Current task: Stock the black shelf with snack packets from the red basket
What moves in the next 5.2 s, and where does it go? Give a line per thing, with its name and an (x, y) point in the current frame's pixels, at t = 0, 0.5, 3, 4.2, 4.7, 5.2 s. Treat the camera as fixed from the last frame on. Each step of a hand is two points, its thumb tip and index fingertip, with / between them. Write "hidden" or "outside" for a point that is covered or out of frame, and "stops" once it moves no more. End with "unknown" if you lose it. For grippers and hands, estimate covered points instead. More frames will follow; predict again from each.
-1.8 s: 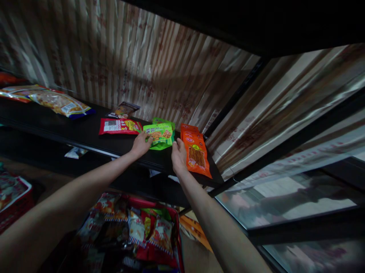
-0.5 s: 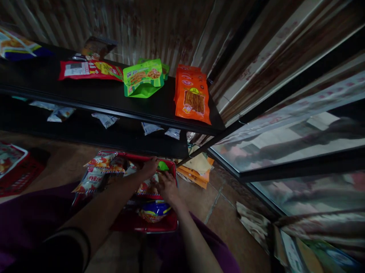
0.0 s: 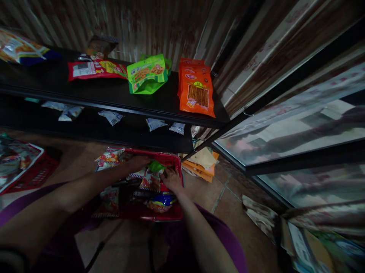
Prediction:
green rice-crust snack pouch: (156, 166) (136, 175) (140, 180) (143, 180) (150, 179) (154, 157)
left hand: (144, 165)/(149, 166) (121, 187)/(133, 184) (124, 170)/(127, 162) (131, 184)/(133, 172) (138, 179)/(140, 178) (138, 155)/(142, 153)
right hand: (161, 174)/(163, 170) (163, 181)/(158, 174) (142, 195)/(145, 175) (151, 183)/(152, 180) (158, 181)/(160, 179) (167, 161)/(168, 162)

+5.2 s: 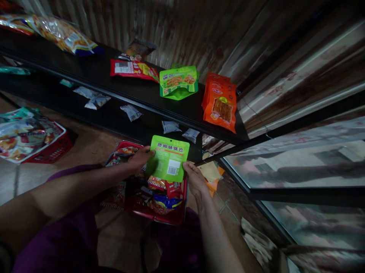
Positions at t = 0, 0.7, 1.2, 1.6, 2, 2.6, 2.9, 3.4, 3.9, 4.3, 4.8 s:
green rice-crust snack pouch: (168, 159) (161, 152) (163, 152) (165, 149) (169, 148) (168, 140) (167, 140) (168, 147) (166, 152) stops
left hand: (154, 153)/(157, 152) (149, 144)/(150, 146) unknown
right hand: (182, 164)/(182, 165) (176, 157)/(178, 155) (177, 156)/(180, 155) (179, 156)/(181, 154) (182, 154)/(184, 153) (178, 160)/(178, 149) (177, 160)/(178, 149) (184, 155)/(180, 152) unknown

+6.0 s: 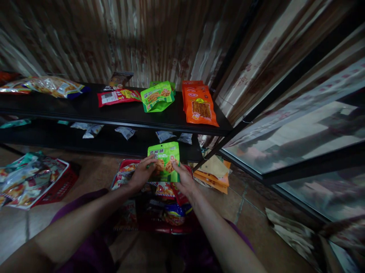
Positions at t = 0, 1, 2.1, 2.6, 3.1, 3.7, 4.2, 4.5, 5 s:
green rice-crust snack pouch: (164, 162) (161, 158) (166, 156) (171, 162) (166, 156) (168, 151) (166, 152) stops
left hand: (155, 164)/(158, 160) (149, 152)/(149, 154) (153, 162)/(154, 160) (157, 167)/(159, 167) (153, 162)/(154, 163) (155, 164)/(155, 162) (156, 166)/(157, 164) (155, 165)/(156, 163) (153, 163)/(153, 161)
right hand: (172, 162)/(170, 159) (172, 163)/(170, 158) (178, 157)/(175, 156) (187, 153)/(187, 153) (179, 161)/(176, 157) (179, 159)/(181, 155) (179, 159)/(180, 155) (175, 164)/(175, 153) (174, 168)/(174, 154)

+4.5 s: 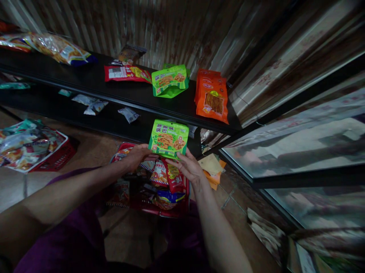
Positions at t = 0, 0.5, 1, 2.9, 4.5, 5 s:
green rice-crust snack pouch: (169, 140) (167, 139) (163, 142) (164, 91) hidden (174, 88)
left hand: (157, 151)/(158, 149) (155, 149)/(155, 147) (151, 141)/(152, 143) (146, 86)/(147, 94) unknown
right hand: (178, 153)/(179, 143) (176, 157)/(177, 144) (174, 158)/(175, 145) (177, 96)/(172, 103) unknown

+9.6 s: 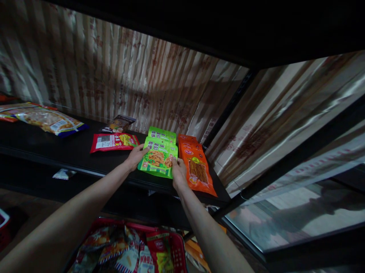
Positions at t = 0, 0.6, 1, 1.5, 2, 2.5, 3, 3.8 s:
left hand: (152, 148)/(152, 148) (150, 148)/(149, 146) (151, 148)/(149, 143) (152, 148)/(147, 140) (154, 149)/(153, 143) (154, 150)/(156, 150) (153, 147)/(155, 147) (150, 148)/(149, 143)
right hand: (174, 157)/(172, 160) (173, 157)/(170, 161) (173, 156)/(171, 158) (171, 157)/(173, 154) (173, 159)/(178, 154) (173, 160)/(174, 154) (171, 156)/(171, 150) (169, 161)/(176, 156)

